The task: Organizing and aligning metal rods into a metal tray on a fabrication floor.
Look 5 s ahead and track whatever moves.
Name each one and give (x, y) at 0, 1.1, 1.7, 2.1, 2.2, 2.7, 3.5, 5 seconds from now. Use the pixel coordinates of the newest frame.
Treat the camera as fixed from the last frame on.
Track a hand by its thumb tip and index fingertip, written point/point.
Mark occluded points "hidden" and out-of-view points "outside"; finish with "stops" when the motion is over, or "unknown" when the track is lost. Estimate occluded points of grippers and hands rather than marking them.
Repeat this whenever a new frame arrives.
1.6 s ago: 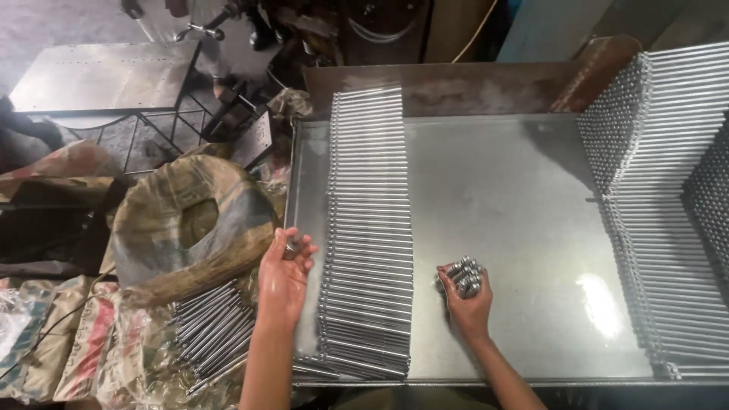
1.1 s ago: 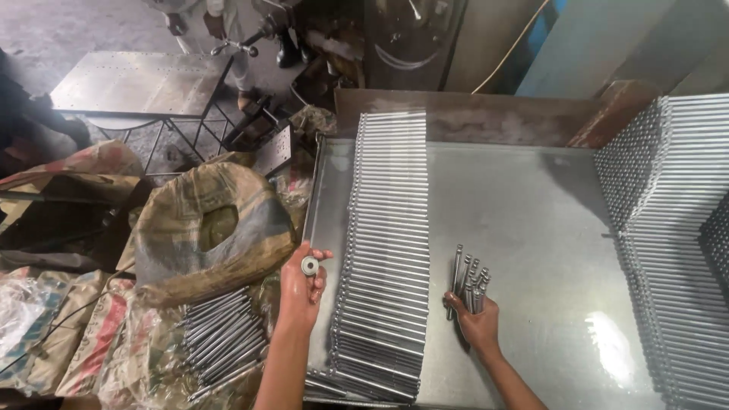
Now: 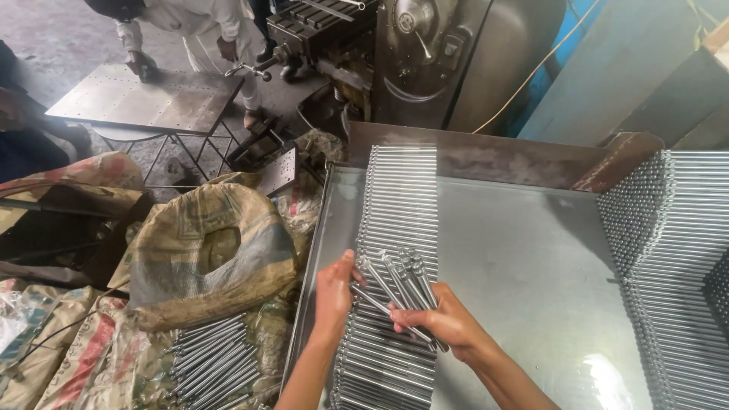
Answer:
small metal ring gauge: hidden hidden (424, 309) (339, 306) (347, 294) hidden hidden (347, 296)
bundle of steel rods: (403, 292) (396, 288) (410, 286) (389, 310) (390, 309) (393, 297) (387, 306) (386, 307)
left hand: (348, 253)/(364, 284) (361, 252)/(372, 280) (315, 258)/(332, 275) (355, 260)/(356, 278) (354, 261)/(352, 288) (334, 251)/(353, 264) (351, 254)/(366, 278) (334, 267)/(353, 290)
right hand: (392, 317)/(393, 314) (397, 307)/(408, 289) (381, 306)/(382, 302) (378, 339)/(368, 321) (385, 336)/(381, 327) (422, 314)/(403, 275) (419, 325)/(383, 289) (388, 324)/(389, 332)

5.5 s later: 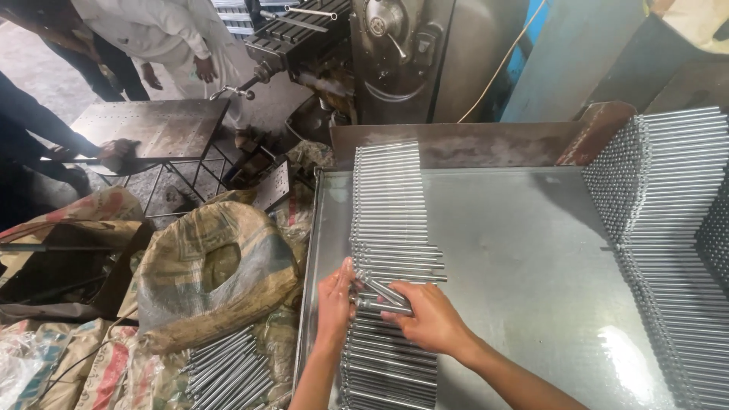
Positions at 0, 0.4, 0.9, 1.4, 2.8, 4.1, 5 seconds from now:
left hand: (350, 260)/(361, 286) (348, 268)/(350, 298) (351, 265)/(367, 294) (336, 268)/(355, 288) (298, 253)/(323, 272) (364, 255)/(346, 230) (361, 240)/(354, 234)
right hand: (381, 313)/(384, 306) (394, 309)/(380, 293) (388, 307)/(381, 293) (387, 306)/(381, 303) (398, 304)/(390, 289) (409, 255)/(449, 221) (534, 245)/(541, 231)

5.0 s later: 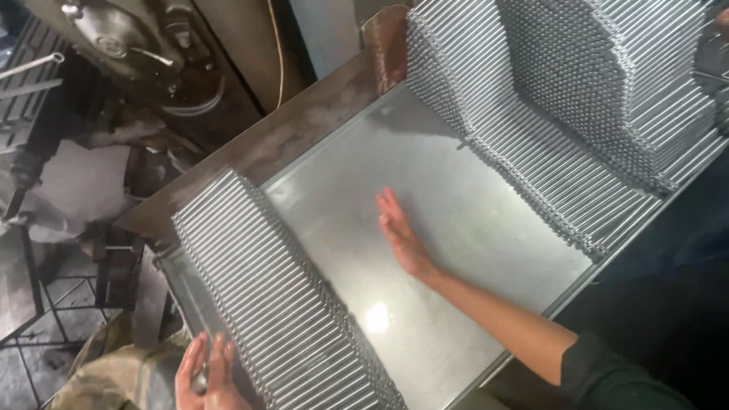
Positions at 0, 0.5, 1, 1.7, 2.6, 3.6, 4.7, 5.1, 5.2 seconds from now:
small metal ring gauge: (200, 382) hidden hidden outside outside outside hidden hidden hidden
bundle of steel rods: hidden (612, 221) (546, 228) (470, 273) (416, 332) (227, 319) outside outside outside
right hand: (383, 219)/(388, 192) (568, 156)/(580, 142) (556, 205)/(567, 185) (455, 299)/(464, 274) (391, 348)/(382, 342) (228, 345)/(225, 343) outside outside outside

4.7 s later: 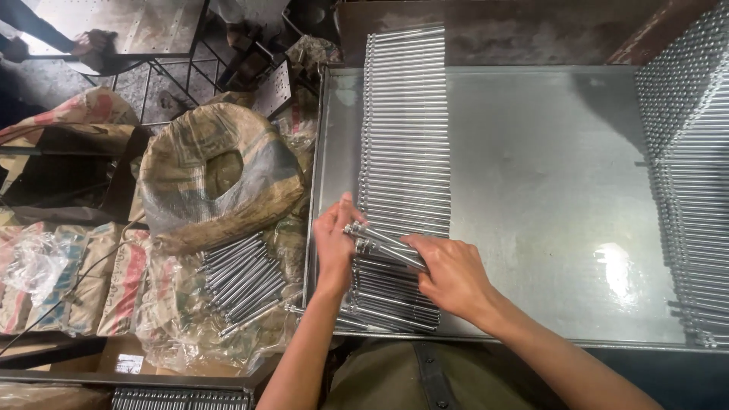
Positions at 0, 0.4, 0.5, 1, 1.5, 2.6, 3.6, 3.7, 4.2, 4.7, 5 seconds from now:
bundle of steel rods: (387, 247) (389, 251) (394, 244) (389, 246) (380, 260) (380, 256) (384, 247) (381, 251) (379, 249) (391, 246) (369, 260)
left hand: (348, 195)/(370, 224) (343, 198)/(361, 222) (348, 200)/(359, 227) (313, 198)/(336, 219) (345, 204)/(357, 238) (338, 202)/(355, 235) (342, 203)/(354, 234) (341, 205)/(359, 239) (330, 209)/(359, 234) (289, 199)/(324, 219) (333, 210)/(348, 244)
right hand: (427, 267)/(408, 248) (409, 276)/(398, 272) (415, 269)/(410, 263) (424, 266)/(406, 240) (413, 278)/(391, 255) (410, 266)/(388, 240) (397, 253)/(396, 243) (403, 257)/(391, 243) (415, 256)/(388, 241) (421, 258)/(403, 242) (383, 264)/(373, 252)

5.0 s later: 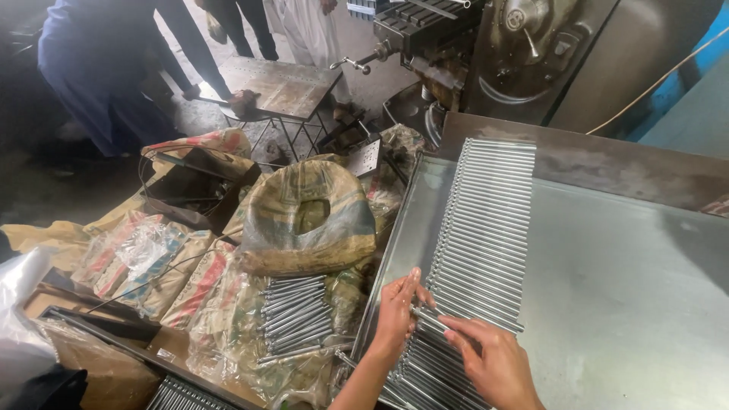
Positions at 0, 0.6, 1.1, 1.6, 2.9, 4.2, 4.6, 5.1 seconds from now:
small metal ring gauge: hidden (387, 273) (427, 296) (410, 279) (373, 288) (351, 292) (399, 320) hidden
bundle of steel rods: (437, 323) (461, 319) hidden hidden hidden hidden hidden hidden
bundle of steel rods: hidden hidden hidden outside outside (584, 404) (528, 351) (443, 327)
left hand: (418, 268)/(423, 301) (411, 261)/(405, 259) (444, 295)/(433, 260) (442, 276)/(418, 254) (383, 269)/(376, 266) (347, 271)/(358, 281) (394, 281)/(412, 304) (403, 289)/(423, 319)
right hand: (448, 332)/(440, 319) (463, 320)/(462, 300) (464, 320)/(527, 286) (595, 330)/(605, 299) outside (550, 407)/(559, 406) (514, 369)/(520, 387) (429, 359)/(443, 376)

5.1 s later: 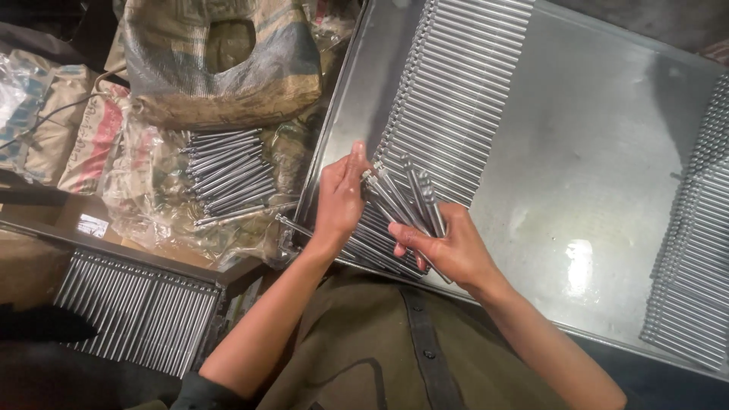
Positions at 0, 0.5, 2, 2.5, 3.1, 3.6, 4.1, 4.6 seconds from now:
small metal ring gauge: hidden hidden hidden (441, 135) (436, 135) (425, 141) (424, 140) (498, 100)
bundle of steel rods: (407, 205) (395, 200) (456, 109) (443, 105) (438, 114) (432, 117) (425, 113) (432, 131)
left hand: (355, 147)/(378, 182) (318, 133)/(344, 162) (411, 57)/(393, 93) (398, 47)/(417, 78) (409, 47)/(416, 93) (403, 68)/(414, 102) (409, 57)/(418, 97) (360, 47)/(376, 76)
right hand: (383, 229)/(398, 246) (418, 217)/(404, 191) (430, 133)/(434, 143) (466, 147)/(447, 96) (446, 154)/(437, 129) (451, 153)/(432, 118) (442, 158)/(421, 132) (481, 62)/(472, 58)

